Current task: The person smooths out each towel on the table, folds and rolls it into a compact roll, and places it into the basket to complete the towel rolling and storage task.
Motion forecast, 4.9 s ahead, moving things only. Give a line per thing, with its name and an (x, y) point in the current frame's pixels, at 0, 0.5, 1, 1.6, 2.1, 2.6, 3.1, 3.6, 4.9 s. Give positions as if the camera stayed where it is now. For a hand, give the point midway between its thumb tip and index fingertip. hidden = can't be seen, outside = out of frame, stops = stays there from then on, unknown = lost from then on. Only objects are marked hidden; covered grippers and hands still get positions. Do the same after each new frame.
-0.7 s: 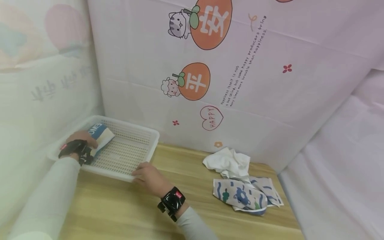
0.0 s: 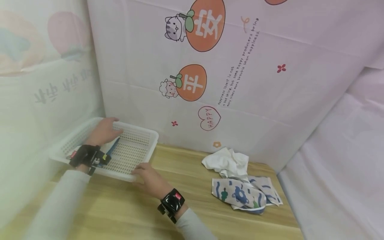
cream towel with blue lettered band: (108, 144) (97, 147) stops
blue wavy-striped patterned towel: (245, 195) (245, 195) (252, 191) (238, 205) (217, 209) (207, 201) (207, 202) (202, 197) (221, 163)
left hand: (124, 126) (172, 156) (192, 193) (203, 204) (202, 202) (176, 189) (200, 186) (196, 178) (178, 138)
right hand: (137, 179) (183, 181) (232, 189) (216, 208) (210, 201) (222, 210) (213, 189) (201, 205) (282, 171)

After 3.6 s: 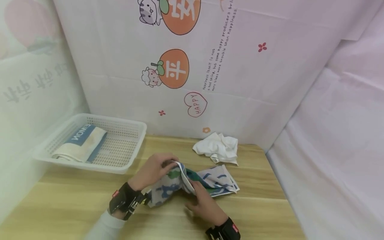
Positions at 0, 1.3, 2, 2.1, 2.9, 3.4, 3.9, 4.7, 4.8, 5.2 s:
blue wavy-striped patterned towel: (191, 183) (207, 149) (192, 187) (193, 188) (192, 192) (193, 192) (193, 192) (199, 179) (200, 177) (197, 186)
left hand: (183, 165) (162, 128) (151, 201) (156, 190) (164, 171) (162, 158) (159, 161) (160, 146) (161, 147) (155, 176)
right hand: (191, 190) (267, 151) (245, 204) (243, 198) (237, 180) (233, 171) (238, 176) (255, 159) (257, 159) (253, 186)

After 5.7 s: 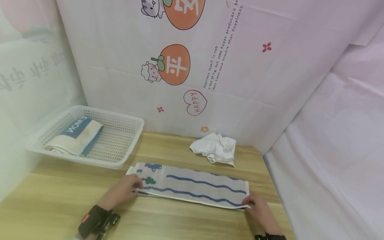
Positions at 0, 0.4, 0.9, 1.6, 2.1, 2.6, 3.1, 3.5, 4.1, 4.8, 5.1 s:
blue wavy-striped patterned towel: (192, 186) (192, 187) (192, 187) (194, 190) (196, 193) (196, 191) (184, 190) (171, 184) (169, 186) stops
left hand: (145, 190) (154, 177) (157, 181) (159, 186) (158, 188) (163, 185) (181, 179) (182, 185) (167, 179) (144, 177) (147, 173)
right hand: (248, 206) (241, 196) (248, 192) (251, 194) (257, 202) (254, 187) (211, 179) (177, 187) (182, 190) (190, 193) (191, 194)

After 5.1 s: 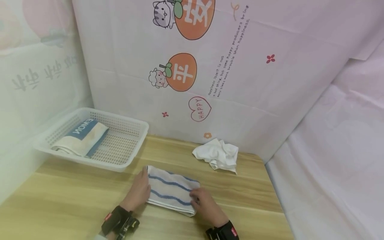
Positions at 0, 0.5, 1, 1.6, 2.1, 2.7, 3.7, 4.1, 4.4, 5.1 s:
blue wavy-striped patterned towel: (172, 191) (172, 191) (178, 180) (180, 178) (180, 182) (178, 180) (176, 185) (177, 189) (176, 187) (177, 192)
left hand: (150, 176) (166, 189) (173, 171) (180, 189) (178, 204) (178, 197) (176, 199) (177, 203) (178, 198) (178, 197)
right hand: (193, 199) (194, 197) (193, 201) (185, 202) (183, 205) (183, 201) (183, 200) (181, 199) (183, 200) (181, 195)

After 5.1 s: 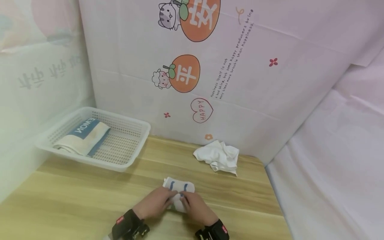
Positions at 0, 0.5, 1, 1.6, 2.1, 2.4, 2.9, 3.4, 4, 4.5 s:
blue wavy-striped patterned towel: (178, 193) (177, 191) (177, 196) (178, 196) (181, 194) (182, 196) (180, 192) (144, 146) (115, 132) (109, 135)
left hand: (179, 198) (178, 189) (180, 196) (181, 194) (183, 195) (181, 200) (178, 196) (142, 153) (114, 136) (109, 141)
right hand: (182, 196) (183, 195) (184, 194) (186, 197) (185, 196) (184, 198) (184, 189) (162, 168) (124, 164) (125, 167)

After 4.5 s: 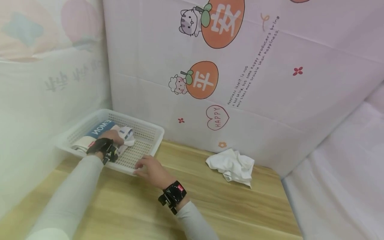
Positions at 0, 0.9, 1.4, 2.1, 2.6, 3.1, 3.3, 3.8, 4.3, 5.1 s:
blue wavy-striped patterned towel: (124, 138) (124, 147) stops
plain white towel: (232, 165) (238, 164) (231, 164) (222, 184) (213, 209) (213, 198) (222, 194) (234, 171) (239, 178) (199, 204)
left hand: (123, 144) (155, 140) (180, 172) (215, 179) (211, 189) (199, 179) (194, 177) (184, 136) (173, 145) (163, 204)
right hand: (138, 172) (220, 159) (239, 173) (229, 173) (221, 195) (238, 191) (255, 177) (293, 163) (287, 183) (263, 218)

